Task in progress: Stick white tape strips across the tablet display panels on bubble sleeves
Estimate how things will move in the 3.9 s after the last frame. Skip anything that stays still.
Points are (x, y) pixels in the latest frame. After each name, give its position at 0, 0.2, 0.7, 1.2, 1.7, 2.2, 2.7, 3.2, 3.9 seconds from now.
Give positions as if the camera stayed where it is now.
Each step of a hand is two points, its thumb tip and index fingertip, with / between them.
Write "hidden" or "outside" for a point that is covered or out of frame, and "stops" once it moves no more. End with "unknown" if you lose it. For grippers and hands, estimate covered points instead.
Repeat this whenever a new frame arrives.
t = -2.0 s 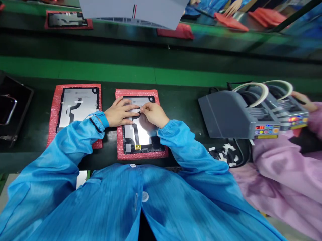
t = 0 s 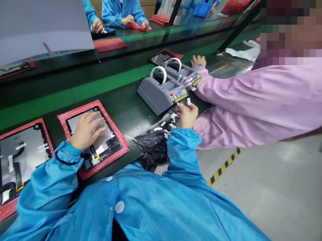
white tape strip: (189, 101) (194, 100) (110, 110) (110, 112) (111, 115) (114, 114) (105, 124) stops
white tape strip: (178, 104) (179, 105) (107, 124) (107, 125) (110, 128) (110, 128) (107, 129) stops
left hand: (104, 127)/(106, 120) (107, 126)/(108, 120) (105, 124)/(103, 128) (104, 126)/(102, 129) (106, 128)/(105, 132) (104, 128)/(102, 130) (102, 123)/(102, 127) (102, 124)/(102, 127) (102, 125)/(98, 124)
right hand: (180, 103)/(188, 105) (178, 104)/(190, 104) (106, 123)/(113, 113) (105, 124)/(112, 115) (110, 126)/(113, 117) (111, 127)/(115, 117) (108, 129)/(107, 125) (107, 123)/(109, 124) (107, 126)/(115, 122)

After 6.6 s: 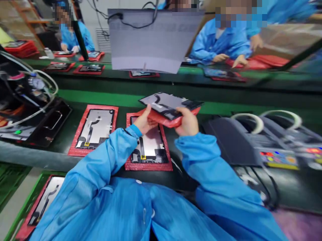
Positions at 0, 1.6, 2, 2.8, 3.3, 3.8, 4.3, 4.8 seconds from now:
tablet display panel on red bubble sleeve: (170, 107) (146, 138) (149, 138) stops
white tape strip: hidden (262, 173) (275, 173) (145, 126) (146, 126) (149, 126) stops
white tape strip: hidden hidden hidden hidden hidden hidden (299, 179) (298, 171)
white tape strip: hidden hidden hidden hidden hidden hidden (273, 172) (262, 166)
left hand: (154, 107)/(157, 114) (130, 119)/(129, 109) (143, 124)/(143, 125) (141, 136)/(147, 131) (141, 135)/(146, 128) (167, 155)/(171, 147) (175, 159)/(175, 149) (179, 146)/(177, 141)
right hand: (178, 105)/(173, 105) (258, 167)/(244, 174) (281, 175)/(278, 182) (148, 125)/(148, 128) (154, 125)/(156, 126) unknown

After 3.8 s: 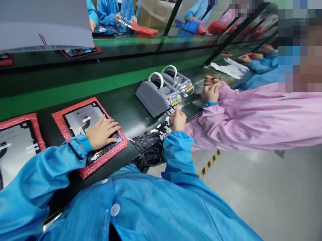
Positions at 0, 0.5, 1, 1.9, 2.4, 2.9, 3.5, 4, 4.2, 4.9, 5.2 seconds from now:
white tape strip: hidden (183, 107) (180, 104) (110, 112) (111, 112) (111, 114) (106, 121) stops
white tape strip: hidden (174, 109) (167, 110) (107, 124) stops
left hand: (116, 139)/(117, 129) (122, 138)/(121, 128) (118, 127)/(118, 121) (103, 125)/(102, 128) (104, 124)/(104, 128) (105, 125)/(104, 129) (104, 119)/(103, 121) (101, 120)/(101, 124) (102, 121)/(101, 125) (105, 125)/(103, 125) (90, 125)/(91, 123)

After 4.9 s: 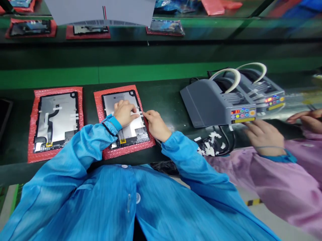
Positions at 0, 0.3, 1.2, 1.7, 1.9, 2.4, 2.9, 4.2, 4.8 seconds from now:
tablet display panel on red bubble sleeve: (125, 120) (125, 120) (57, 121) stops
white tape strip: (125, 108) (125, 108) (55, 104) stops
white tape strip: (140, 112) (139, 113) (78, 107) (72, 113) stops
white tape strip: (140, 116) (140, 116) (79, 111) (72, 117) stops
white tape strip: hidden hidden hidden hidden (233, 127) (259, 128) (261, 128) (145, 104) (144, 105)
white tape strip: hidden hidden hidden hidden hidden (235, 125) (235, 123) (139, 117) (138, 117)
left hand: (138, 116)/(135, 115) (124, 111)/(125, 109) (32, 117)/(32, 117) (34, 115)/(31, 111) (102, 120)/(101, 106) (134, 124)/(133, 119) (141, 123)/(141, 120) (134, 115)/(133, 119) (135, 117)/(133, 121)
right hand: (147, 119)/(138, 114) (150, 117)/(144, 113) (72, 114)/(76, 109) (177, 123)/(177, 124) (239, 130)/(233, 135) (255, 130)/(252, 134) (239, 125)/(258, 131) (140, 115)/(148, 107) (140, 117)/(146, 108)

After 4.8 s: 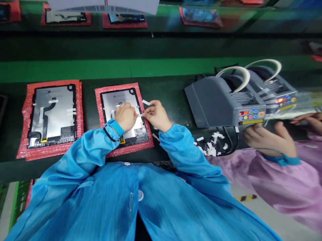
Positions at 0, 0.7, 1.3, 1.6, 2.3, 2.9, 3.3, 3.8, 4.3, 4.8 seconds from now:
tablet display panel on red bubble sleeve: (124, 118) (124, 118) (124, 118) (124, 118) (124, 118) (123, 120) (63, 112) (54, 116) stops
white tape strip: (146, 102) (141, 111) (139, 110) (139, 111) (139, 112) (136, 112) (81, 100) (71, 109) stops
white tape strip: (140, 115) (139, 116) (139, 116) (139, 116) (139, 116) (137, 116) (82, 106) (71, 113) stops
left hand: (136, 114)/(134, 118) (137, 107)/(135, 109) (135, 109)/(133, 112) (135, 110)/(133, 112) (115, 109)/(113, 107) (100, 117)/(100, 119) (31, 110)/(30, 109) (41, 109)/(32, 104) (117, 102)/(119, 100) (116, 109)/(124, 106)
right hand: (142, 115)/(149, 106) (143, 116)/(144, 112) (141, 110)/(143, 112) (141, 111)/(142, 113) (146, 114)/(142, 111) (134, 112)/(138, 109) (81, 102)/(83, 100) (196, 115)/(193, 119) unknown

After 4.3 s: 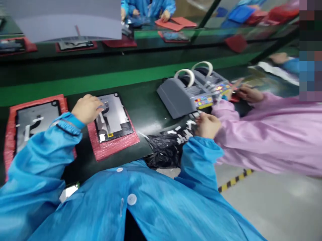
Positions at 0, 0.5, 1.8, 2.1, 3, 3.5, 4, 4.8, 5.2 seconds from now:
white tape strip: hidden hidden (202, 112) (212, 112) (172, 107) (133, 104) (131, 103) (129, 102) (125, 108)
white tape strip: hidden hidden hidden hidden (160, 117) (127, 114) (125, 112) stops
left hand: (102, 109)/(104, 108) (103, 116)/(110, 113) (131, 126)/(136, 120) (135, 126)/(137, 120) (144, 120)/(144, 117) (126, 115)/(123, 118) (122, 112)/(121, 115) (120, 110)/(119, 109) (122, 107)/(121, 111)

